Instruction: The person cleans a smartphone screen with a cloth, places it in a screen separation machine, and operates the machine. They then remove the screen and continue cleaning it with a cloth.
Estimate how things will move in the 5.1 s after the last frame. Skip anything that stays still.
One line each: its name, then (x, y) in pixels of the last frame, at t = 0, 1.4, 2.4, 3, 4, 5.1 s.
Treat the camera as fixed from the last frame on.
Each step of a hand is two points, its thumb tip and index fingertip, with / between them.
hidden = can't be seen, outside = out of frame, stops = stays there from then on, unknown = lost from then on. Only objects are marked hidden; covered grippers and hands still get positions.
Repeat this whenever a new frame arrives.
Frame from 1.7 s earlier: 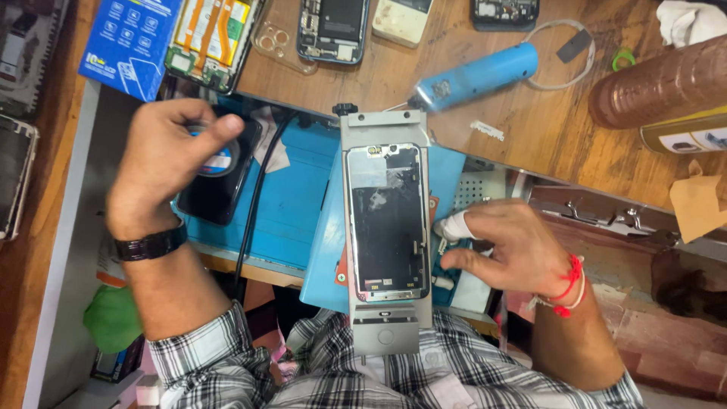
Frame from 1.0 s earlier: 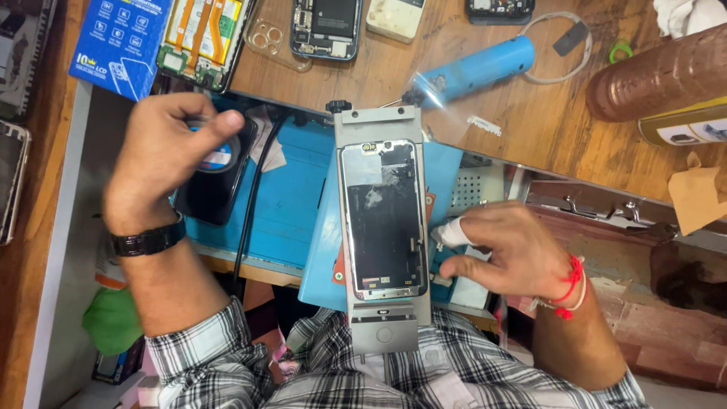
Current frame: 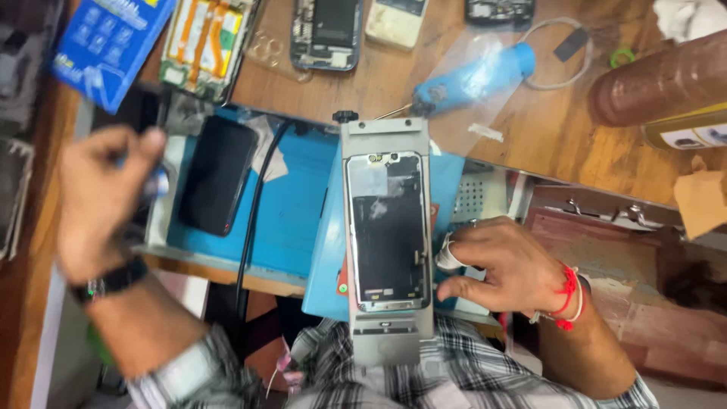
small blue wire spool: (153, 183) (235, 236) (257, 195) (337, 101) (344, 90) (332, 91)
clear plastic sheet: (471, 131) (453, 108) (434, 82) (458, 78) (465, 111) (437, 53)
white cloth: (448, 254) (543, 92) (515, 35) (544, 94) (541, 188) outside
left hand: (167, 130)/(160, 160) (234, 189)/(222, 223) (277, 132)/(264, 164) (409, 74)/(385, 59) (408, 90)/(401, 82) (398, 94)/(390, 90)
right hand: (441, 293)/(466, 267) (512, 98)/(523, 96) (482, 48)/(490, 48) (515, 106)/(520, 111) (517, 194)/(518, 191) (471, 11)/(493, 22)

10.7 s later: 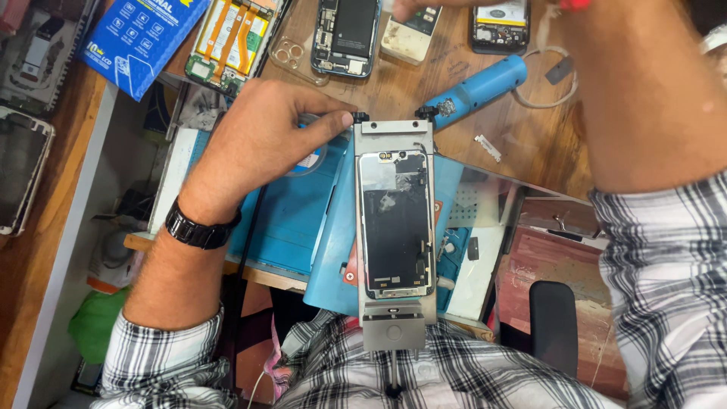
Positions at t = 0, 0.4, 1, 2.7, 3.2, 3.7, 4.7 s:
small blue wire spool: (304, 153) (305, 152) (307, 150) (435, 61) hidden hidden (235, 270)
white cloth: hidden (513, 11) (548, 34) hidden hidden hidden (533, 176)
left hand: (347, 116)/(347, 106) (346, 117)/(346, 107) (350, 114)/(350, 107) (497, 48)/(489, 46) unknown

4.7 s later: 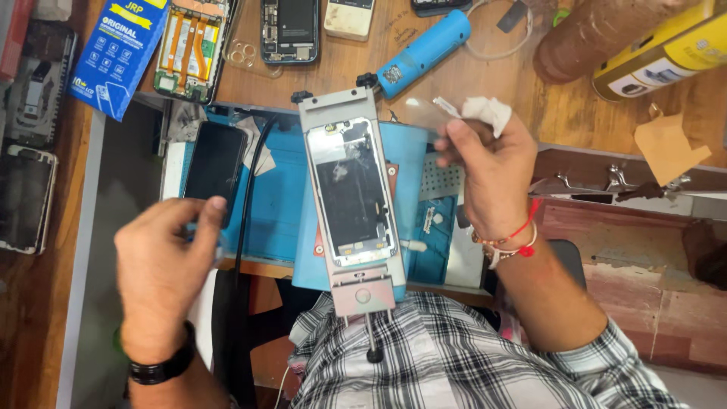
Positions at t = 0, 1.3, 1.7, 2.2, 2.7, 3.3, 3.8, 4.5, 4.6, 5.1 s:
small blue wire spool: (211, 247) (234, 242) (237, 243) (239, 242) (241, 241) (243, 241) stops
clear plastic sheet: (466, 85) (461, 80) (461, 83) (459, 84) (446, 82) (442, 84) (441, 85) (447, 82) (454, 77) (447, 78)
white cloth: (486, 112) (451, 97) (450, 98) (446, 100) (429, 96) (422, 103) (422, 106) (426, 104) (431, 98) (423, 100)
left hand: (221, 200)/(209, 210) (239, 198)/(227, 208) (242, 199)/(230, 209) (244, 197)/(232, 208) (247, 197)/(235, 208) (250, 198)/(237, 208) (251, 199)/(238, 207) stops
right hand: (453, 124)/(461, 114) (419, 117)/(425, 105) (418, 116)/(424, 105) (416, 121)/(422, 109) (408, 119)/(409, 109) (401, 125)/(401, 119) (401, 130)/(401, 121) (403, 126)/(405, 117) (404, 122)/(407, 114) (403, 119)/(405, 117)

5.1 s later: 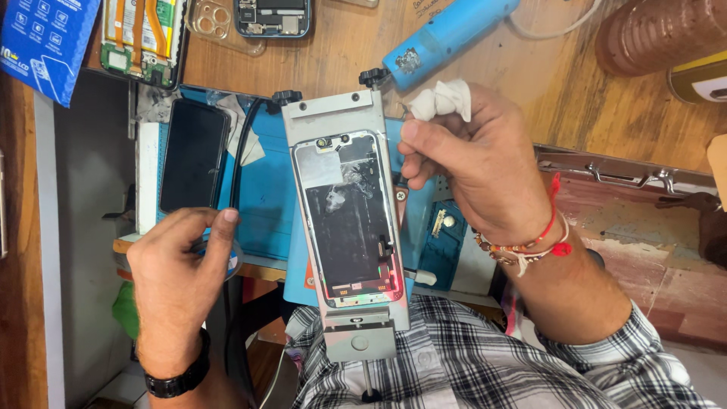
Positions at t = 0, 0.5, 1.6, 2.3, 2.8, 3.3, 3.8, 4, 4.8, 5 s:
small blue wire spool: (227, 259) (229, 258) (231, 258) (231, 256) (232, 255) (233, 256) (232, 256) (233, 257) (233, 259) (242, 277)
clear plastic sheet: (477, 74) (476, 74) (473, 73) (467, 75) (467, 74) (468, 75) (472, 71) (471, 72) (468, 73) (489, 86)
left hand: (232, 210)/(221, 219) (234, 210)/(223, 219) (236, 209)/(224, 218) (237, 208)/(227, 216) (238, 208)/(227, 216) (237, 208)/(227, 217) (239, 208)/(227, 217) (239, 208)/(226, 216) (240, 213)/(229, 220) (252, 227)/(243, 227)
right hand: (414, 127)/(416, 122) (414, 126)/(416, 121) (410, 123)/(414, 121) (411, 124)/(413, 120) (409, 127)/(410, 119) (407, 131)/(408, 123) (409, 126)/(409, 119) (410, 126)/(411, 117) (408, 131)/(411, 121) (430, 134)/(433, 124)

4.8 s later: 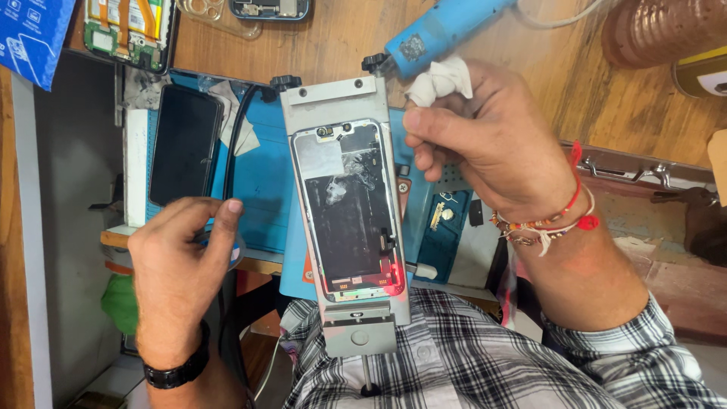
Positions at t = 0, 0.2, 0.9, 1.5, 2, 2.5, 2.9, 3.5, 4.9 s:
smartphone screen: (348, 210) (348, 210) (348, 210) (348, 210) (348, 210) (348, 210) (347, 198) (399, 188) (336, 387)
small blue wire spool: (229, 249) (239, 268) (301, 332) (341, 372) (339, 368) (265, 338) (265, 336) hidden outside
clear plastic sheet: (477, 57) (499, 70) (563, 232) (536, 281) (540, 286) (569, 227) (551, 200) (541, 233) outside
white cloth: (440, 82) (465, 85) (499, 237) (467, 257) (452, 262) (485, 233) (465, 222) (479, 227) outside
left hand: (237, 201)/(225, 209) (250, 216)/(241, 216) (350, 342)/(349, 323) (358, 339)/(371, 288) (355, 332)/(374, 295) (273, 288)/(274, 247) (287, 272)/(296, 215) (338, 290)/(324, 232) outside/(363, 278)
right hand: (413, 116)/(416, 107) (436, 120)/(440, 110) (472, 238)/(469, 233) (448, 266)/(441, 241) (451, 265)/(433, 242) (490, 241)/(454, 235) (469, 230)/(434, 222) (448, 242)/(443, 216) outside

